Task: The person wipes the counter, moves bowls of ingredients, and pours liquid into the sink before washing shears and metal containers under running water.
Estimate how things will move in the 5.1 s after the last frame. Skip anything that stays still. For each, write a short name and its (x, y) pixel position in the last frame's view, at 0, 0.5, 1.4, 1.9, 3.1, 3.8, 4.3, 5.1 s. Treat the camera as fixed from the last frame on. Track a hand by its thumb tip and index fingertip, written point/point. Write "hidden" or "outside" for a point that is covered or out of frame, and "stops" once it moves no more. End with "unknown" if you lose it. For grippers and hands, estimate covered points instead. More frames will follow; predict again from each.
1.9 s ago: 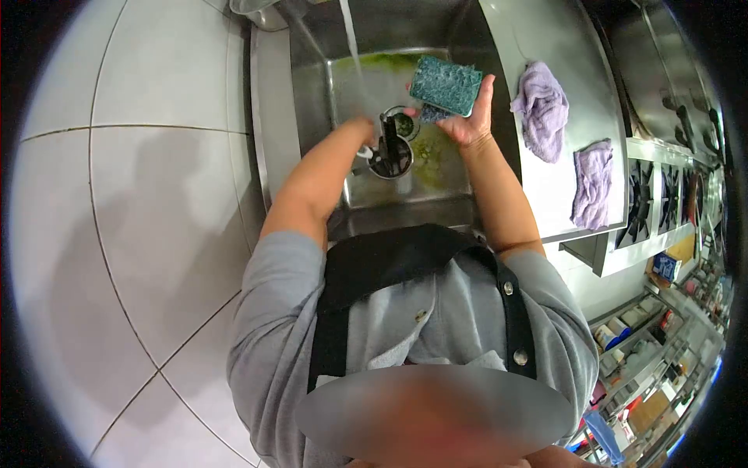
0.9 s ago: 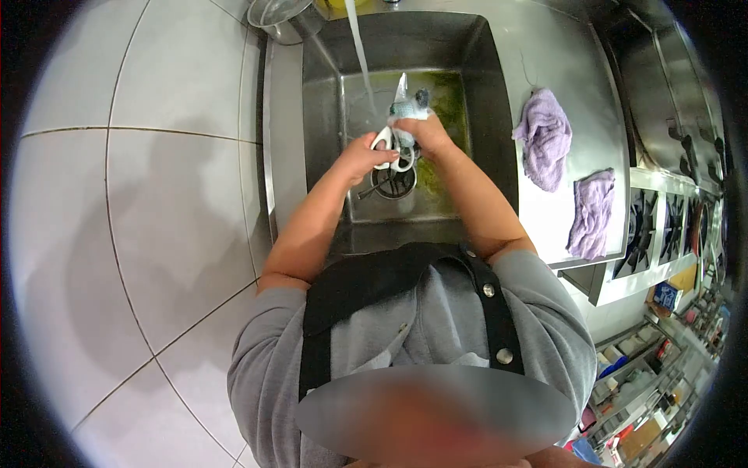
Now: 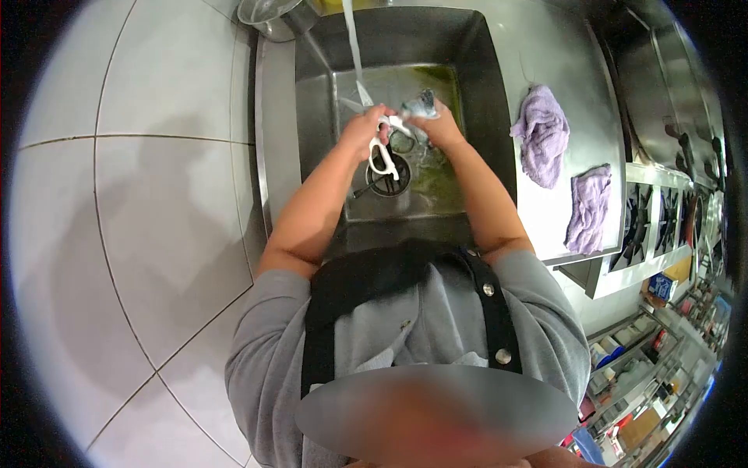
green sponge with scouring pad: (420, 108) (401, 111) (416, 111) (403, 117) (405, 115) (424, 135) (414, 135) (405, 138)
white-handled kitchen shears: (380, 135) (376, 127) (383, 105) (383, 129) (403, 146) (364, 117) (379, 131) (379, 131)
left hand: (382, 107)/(391, 115) (373, 111)/(384, 107) (375, 110)/(379, 105) (379, 113)/(383, 117) (408, 146)/(399, 155) (359, 140)/(348, 143) (369, 146)/(363, 138) (386, 150)/(387, 147)
right hand: (409, 119)/(413, 107) (391, 116)/(409, 101) (408, 101)/(404, 105) (390, 128)/(400, 105) (393, 118)/(395, 116) (415, 133)/(413, 132) (405, 133)/(403, 132) (392, 130)/(389, 133)

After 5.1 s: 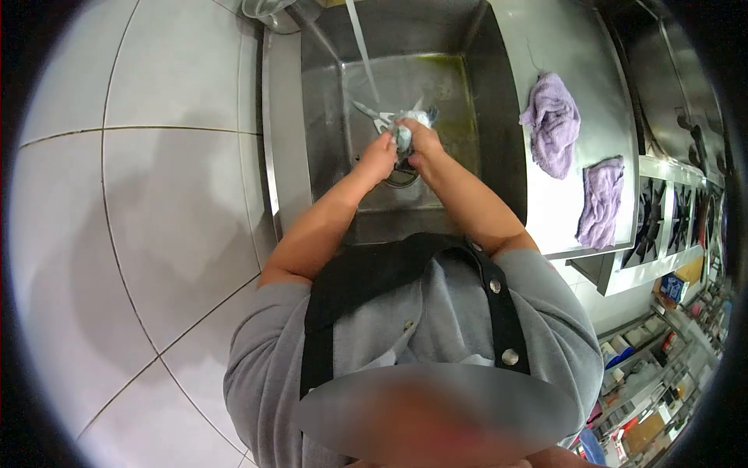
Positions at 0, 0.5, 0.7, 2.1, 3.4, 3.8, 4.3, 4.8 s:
green sponge with scouring pad: (413, 126) (414, 116) (395, 109) (440, 127) (410, 114) (409, 107) (400, 120) (396, 121)
small black-handled knife: (395, 138) (399, 108) (372, 92) (368, 135) stops
metal tongs: hidden hidden hidden hidden (383, 101) (389, 107) (389, 86) (351, 83)
left hand: (393, 139)/(396, 136) (397, 134)/(399, 138) (384, 130)/(395, 129) (368, 160)/(363, 158) (376, 133)/(384, 132) (386, 149)/(391, 154) (386, 140)/(384, 132) (339, 71)/(345, 87)
right hand: (400, 119)/(397, 122) (411, 114)/(404, 109) (382, 121)/(387, 105) (432, 123)/(432, 124) (404, 102)/(387, 105) (403, 95)/(395, 100) (386, 125)/(394, 113) (386, 137)/(387, 118)

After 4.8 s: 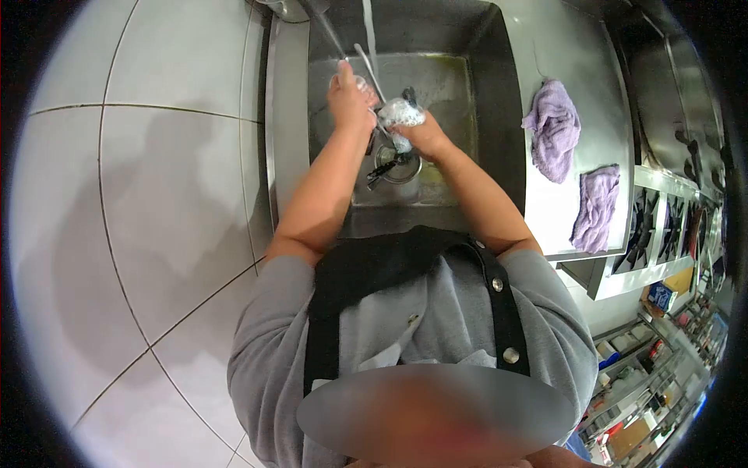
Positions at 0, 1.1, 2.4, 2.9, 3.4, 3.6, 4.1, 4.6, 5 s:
green sponge with scouring pad: (401, 117) (421, 126) (411, 129) (431, 115) (446, 99) (415, 106) (402, 113) (391, 155) (454, 121)
metal tongs: (360, 76) (366, 77) (358, 115) stops
black-handled peeler: (388, 167) (388, 167) (390, 170) (404, 117) (403, 119) (399, 136) (386, 109) (363, 107) (373, 106)
left hand: (350, 62)/(354, 79) (378, 66)/(370, 67) (397, 143)/(393, 156) (394, 129)/(400, 148) (396, 139)/(400, 158) (397, 137)/(399, 157) (388, 122)/(397, 138) (355, 81)/(360, 81) (377, 78)/(381, 89)
right hand: (390, 131)/(392, 113) (412, 136)/(422, 126) (406, 124)/(398, 127) (428, 105)/(420, 108) (430, 96)/(428, 98) (408, 103)/(408, 104) (391, 118)/(389, 112) (384, 155)/(380, 150) (440, 124)/(440, 119)

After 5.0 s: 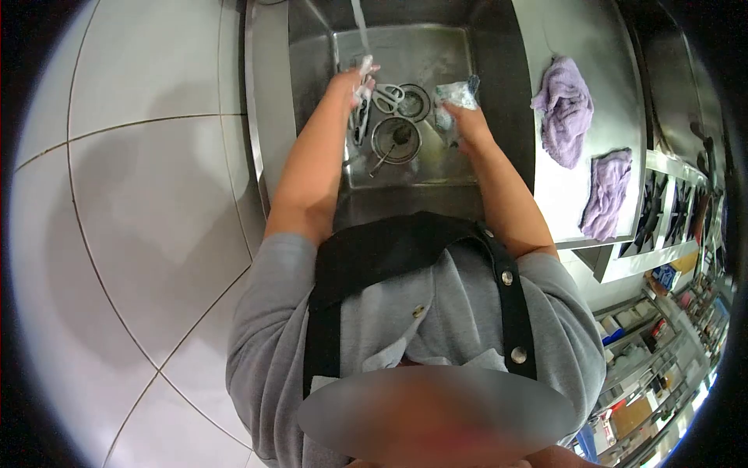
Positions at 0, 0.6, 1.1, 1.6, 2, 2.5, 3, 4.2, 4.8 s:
green sponge with scouring pad: (456, 99) (453, 95) (412, 112) (406, 143) (411, 85) (381, 117) (418, 106) (408, 133) (394, 127)
metal spoon: (383, 158) (391, 146) (399, 134) (386, 145) (393, 75) (373, 93) (384, 89) (361, 69) (361, 69)
stainless steel cup: (396, 140) (396, 140) (396, 140) (396, 140) (396, 140) (396, 140) (396, 140) (398, 114) (402, 108)
left hand: (367, 55)/(374, 66) (392, 141)/(389, 138) (397, 144)/(403, 141) (382, 146)/(386, 143) (391, 102)/(403, 119) (350, 111)/(360, 121) (364, 105)/(373, 114) (397, 112)/(399, 110) (391, 107)/(387, 99)
right hand: (440, 104)/(440, 97) (441, 96)/(439, 92) (408, 110)/(400, 112) (410, 145)/(401, 131) (402, 87)/(399, 82) (380, 127)/(393, 117) (413, 114)/(418, 97) (406, 140)/(395, 128) (392, 139)/(388, 122)

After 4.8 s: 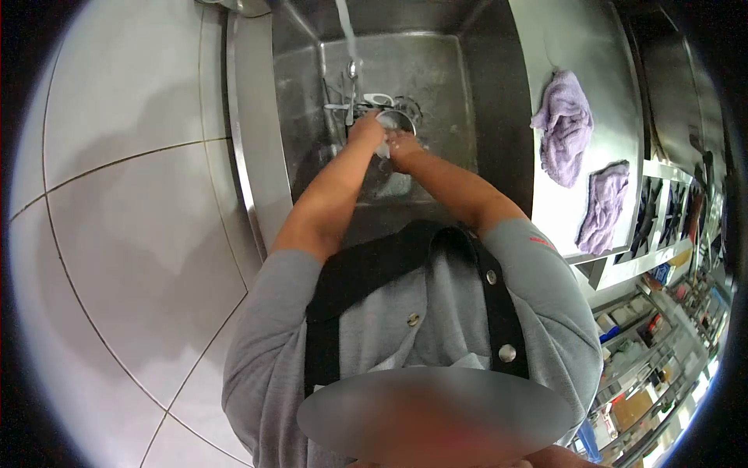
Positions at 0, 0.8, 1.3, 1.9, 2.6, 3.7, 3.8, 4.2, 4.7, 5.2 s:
green sponge with scouring pad: (386, 143) (382, 103) (375, 85) (390, 85) (404, 62) (378, 93) (302, 62) (271, 11) outside outside
stainless steel cup: (395, 126) (370, 125) (359, 107) (360, 86) (378, 99) (351, 86) (351, 85) (351, 81) (347, 71) (337, 50)
left hand: (383, 122)/(378, 113) (365, 89)/(359, 103) (353, 74)/(357, 91) (337, 81)/(350, 79) (343, 84)/(353, 85) (328, 71)/(341, 72) (338, 71)/(342, 70) (353, 79)/(351, 73) (346, 66)/(348, 62) (344, 41)/(345, 39)
right hand: (385, 156)/(380, 138) (378, 122)/(389, 91) (366, 107)/(371, 79) (365, 123)/(370, 92) (395, 72)/(410, 63) (355, 103)/(366, 82) (289, 91)/(296, 56) outside outside (344, 33)/(336, 31)

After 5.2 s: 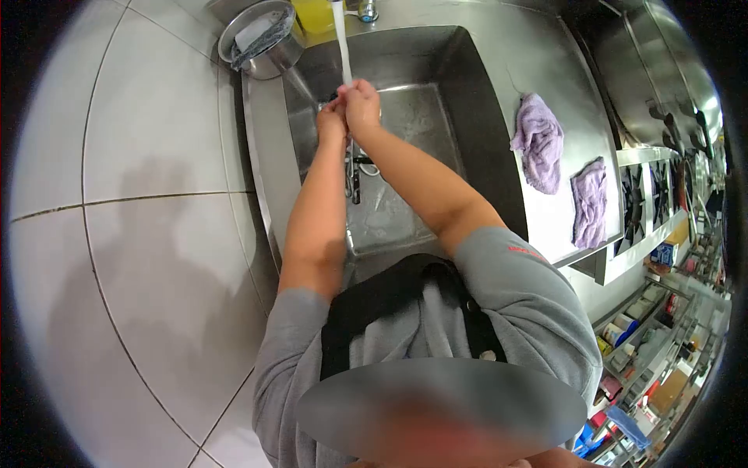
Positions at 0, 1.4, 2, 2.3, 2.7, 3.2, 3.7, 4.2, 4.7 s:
stainless steel cup: (344, 108) (377, 102) (362, 96) (369, 101) (345, 106) (361, 101) (348, 119) (370, 126) (350, 95)
left hand: (345, 100)/(344, 98) (342, 93)/(347, 98) (334, 92)/(345, 94) (352, 92)/(332, 92) (363, 106)/(338, 92) (270, 84)/(264, 82) (294, 86)/(260, 79) (337, 84)/(362, 83) (321, 86)/(340, 85)
right hand: (347, 93)/(341, 91) (358, 68)/(352, 84) (343, 82)/(341, 83) (372, 129)/(370, 121) (358, 88)/(349, 96) (351, 110)/(355, 106) (349, 118)/(353, 114) (367, 105)/(370, 107) (382, 83)/(373, 92)

